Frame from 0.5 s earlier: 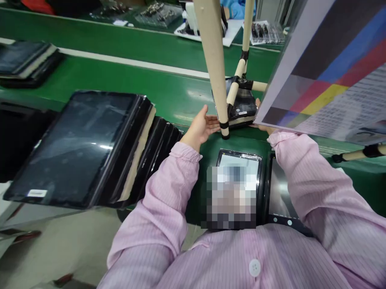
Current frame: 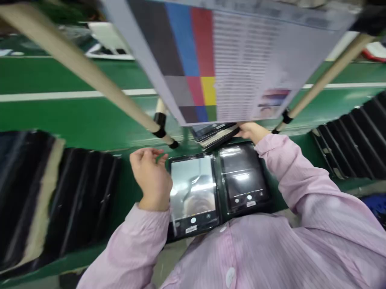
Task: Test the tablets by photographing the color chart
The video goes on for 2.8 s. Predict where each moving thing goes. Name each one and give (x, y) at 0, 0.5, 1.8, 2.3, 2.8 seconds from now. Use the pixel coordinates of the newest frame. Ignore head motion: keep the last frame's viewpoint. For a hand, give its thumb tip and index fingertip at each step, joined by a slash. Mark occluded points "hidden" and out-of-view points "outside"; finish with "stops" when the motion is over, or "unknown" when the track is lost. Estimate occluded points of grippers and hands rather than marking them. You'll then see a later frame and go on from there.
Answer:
small stack of tablets: (200, 128) (232, 152) hidden hidden hidden
black tablet with camera app open: (193, 195) (193, 195) (187, 186) stops
long white foam strip: (306, 176) (306, 176) (306, 176) (302, 166) (261, 162)
left hand: (149, 146)/(148, 148) (201, 154)/(205, 151) (144, 229)/(151, 203) (153, 220)/(160, 198) (182, 232)/(180, 212)

